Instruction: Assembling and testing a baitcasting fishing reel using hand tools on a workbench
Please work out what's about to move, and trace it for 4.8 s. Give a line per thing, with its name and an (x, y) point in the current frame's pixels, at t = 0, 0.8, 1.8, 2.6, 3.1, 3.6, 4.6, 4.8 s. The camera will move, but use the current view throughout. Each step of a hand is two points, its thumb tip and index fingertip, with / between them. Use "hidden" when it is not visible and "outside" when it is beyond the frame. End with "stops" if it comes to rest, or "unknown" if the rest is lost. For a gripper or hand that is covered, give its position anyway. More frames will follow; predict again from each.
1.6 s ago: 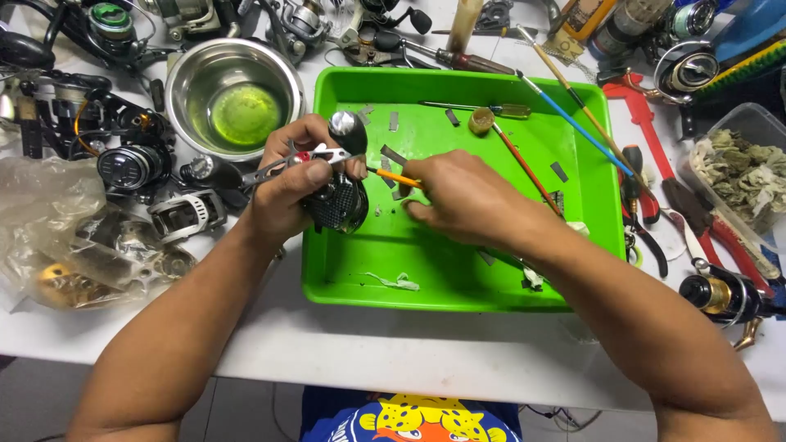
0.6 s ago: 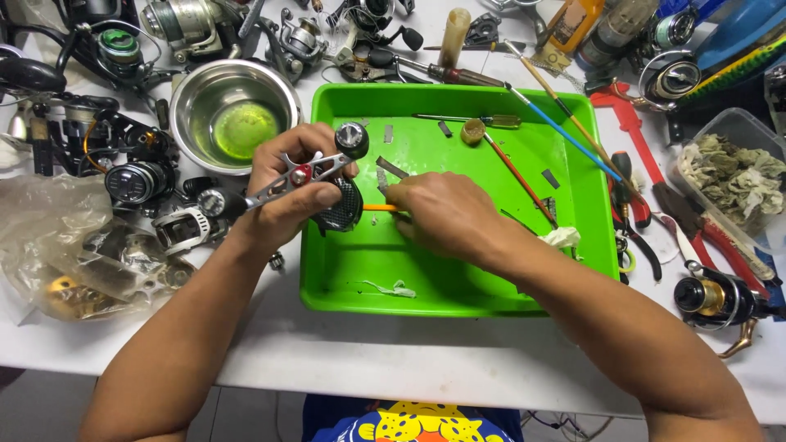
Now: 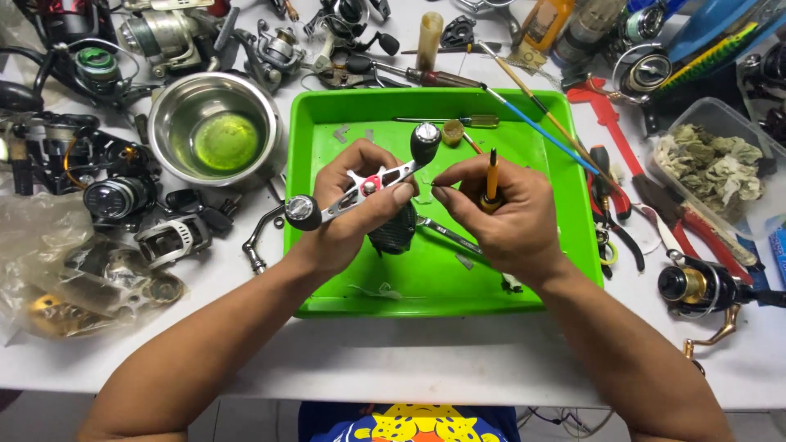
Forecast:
black baitcasting reel with double-knob handle: (388, 221) (381, 268) (374, 272) (370, 273) (369, 277) (370, 277) (366, 281) (364, 282)
yellow screwdriver with orange shaft: (490, 190) (486, 204) (473, 209) (483, 208) (506, 219) (509, 224) hidden hidden
left hand: (403, 193)/(393, 180) (411, 219)/(427, 211) (417, 225)/(434, 225) (411, 228)/(418, 240) (411, 230)/(417, 246) (415, 231)/(416, 248) (414, 238)/(418, 255) (413, 240)/(419, 256)
right hand: (437, 193)/(440, 178) (431, 206)/(432, 198) (424, 227)/(420, 222) (472, 211)/(439, 183) (487, 235)/(441, 221) (497, 235)/(445, 223) (490, 265)/(429, 238) (493, 263)/(431, 239)

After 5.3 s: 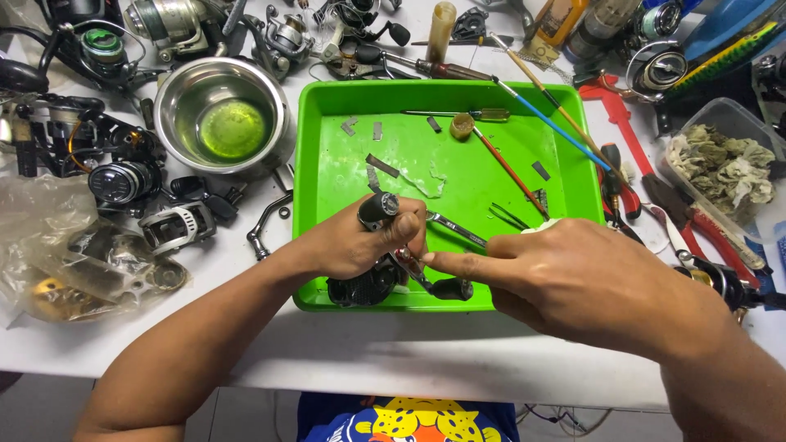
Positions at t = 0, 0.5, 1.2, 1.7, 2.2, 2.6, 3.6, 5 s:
yellow screwdriver with orange shaft: hidden hidden (452, 260) (445, 262) (444, 263) (438, 263) (434, 258) (434, 251)
left hand: (417, 220)/(418, 256) (420, 222)/(420, 263) (434, 231)/(427, 258) (439, 237)/(404, 254) (441, 242)/(404, 254) (440, 244)/(402, 253) (436, 223)/(410, 242) (408, 219)/(419, 218)
right hand: (497, 289)/(429, 262) (507, 281)/(425, 260) (475, 266)/(474, 253) (471, 267)/(485, 258) (463, 270)/(473, 254) (453, 278)/(472, 260) (453, 263)/(475, 259) (459, 246)/(411, 203)

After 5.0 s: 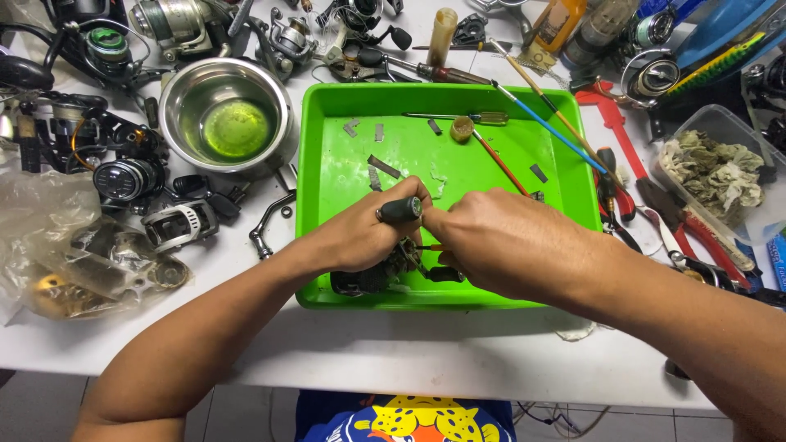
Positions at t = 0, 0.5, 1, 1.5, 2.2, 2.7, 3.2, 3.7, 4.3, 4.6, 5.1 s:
black baitcasting reel with double-knob handle: (371, 275) (369, 278) (395, 253) (353, 202) (400, 170) (478, 172) (492, 200) (470, 230) (474, 228) (471, 235) (476, 220)
yellow screwdriver with orange shaft: (437, 248) (558, 238) (576, 242) (511, 255) (432, 271) stops
left hand: (412, 217)/(423, 216) (407, 235)/(420, 220) (407, 237)/(424, 216) (383, 156)/(387, 133) (354, 111)/(378, 108) (456, 190)/(433, 113) (417, 238)/(413, 228) (401, 179)/(407, 159) (406, 278)/(403, 265) (395, 187)/(392, 166) (366, 145)/(369, 105)
right hand: (461, 243)/(414, 201) (457, 252)/(462, 259) (469, 253)/(462, 261) (460, 190)/(459, 193) (447, 207)/(413, 189) (474, 193)/(492, 138) (490, 235)/(501, 153) (479, 289)/(471, 183) (481, 280)/(478, 183) (486, 285)/(475, 195) (481, 265)/(475, 175)

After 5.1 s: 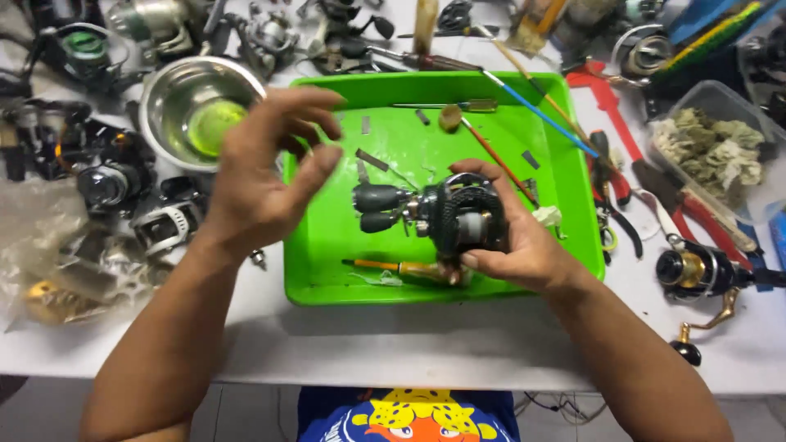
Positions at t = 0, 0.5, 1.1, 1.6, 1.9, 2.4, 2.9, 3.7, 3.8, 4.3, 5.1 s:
black baitcasting reel with double-knob handle: (457, 217) (456, 224) (459, 230) (469, 218) (455, 230) (462, 212) (461, 217) (460, 219) (460, 220) (467, 220) (469, 205)
left hand: (336, 147)/(337, 105) (394, 233)/(398, 205) (380, 188)/(386, 165) (397, 282)/(377, 264) (394, 265)/(378, 249) (270, 291)/(299, 305) (269, 244)/(291, 254) (391, 235)/(388, 205) (396, 223)/(389, 202) (388, 283)/(385, 255) (272, 260)/(296, 273)
right hand: (463, 263)/(455, 171) (454, 265)/(452, 183) (470, 280)/(460, 189) (478, 266)/(477, 175) (469, 280)/(459, 189) (467, 256)/(467, 168) (466, 261)/(460, 171) (455, 263)/(458, 181) (454, 262)/(460, 182) (477, 267)/(471, 175) (475, 256)/(475, 161)

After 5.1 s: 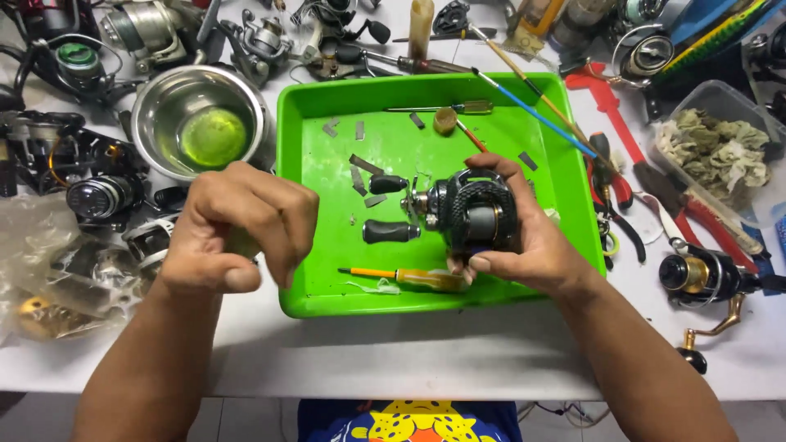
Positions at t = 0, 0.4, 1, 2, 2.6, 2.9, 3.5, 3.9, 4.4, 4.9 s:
black baitcasting reel with double-knob handle: (467, 212) (468, 216) (463, 223) (451, 236) (479, 201) (470, 215) (460, 229) (457, 242) (455, 236) (462, 223)
left hand: (256, 280)/(286, 289) (391, 272)/(395, 228) (394, 263)/(400, 250) (379, 256)/(382, 234) (311, 327)/(329, 324) (300, 268)/(299, 272) (391, 235)/(387, 210) (379, 205)/(373, 189) (379, 183)/(389, 171) (392, 289)/(407, 281)
right hand: (473, 265)/(472, 167) (469, 264)/(472, 173) (458, 268)/(464, 179) (466, 288)/(455, 192) (485, 248)/(488, 153) (478, 263)/(474, 169) (459, 266)/(463, 193) (472, 272)/(460, 205) (470, 271)/(459, 193) (474, 254)/(468, 181)

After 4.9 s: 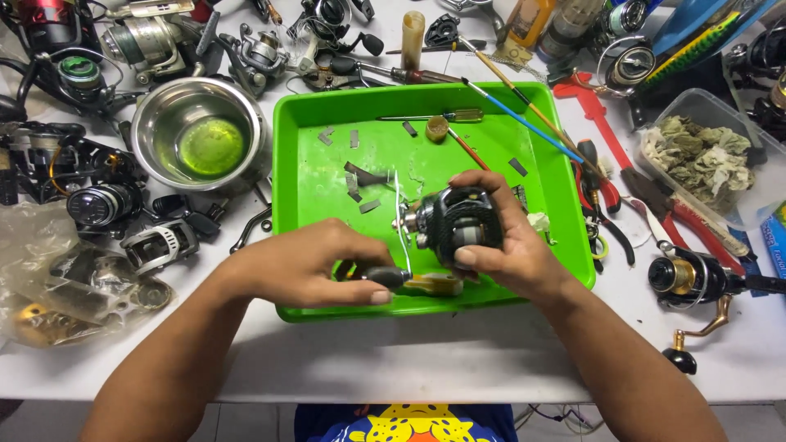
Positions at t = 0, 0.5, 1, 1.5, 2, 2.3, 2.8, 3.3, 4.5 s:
black baitcasting reel with double-knob handle: (453, 226) (450, 241) (447, 241) (479, 204) (464, 213) (456, 220) (452, 220) (445, 228) (453, 221)
left hand: (385, 290)/(400, 282) (363, 201)/(366, 185) (365, 235)/(376, 210) (234, 373)/(305, 365) (306, 243)/(317, 232) (393, 275)/(395, 207) (395, 251)/(398, 235) (375, 229)/(378, 209) (408, 229)/(403, 213)
right hand: (465, 255)/(459, 185) (451, 284)/(449, 195) (448, 280)/(449, 198) (481, 234)/(500, 163) (468, 263)/(473, 174) (470, 250)/(464, 179) (465, 246)/(458, 177) (457, 254)/(447, 187) (469, 239)/(457, 172)

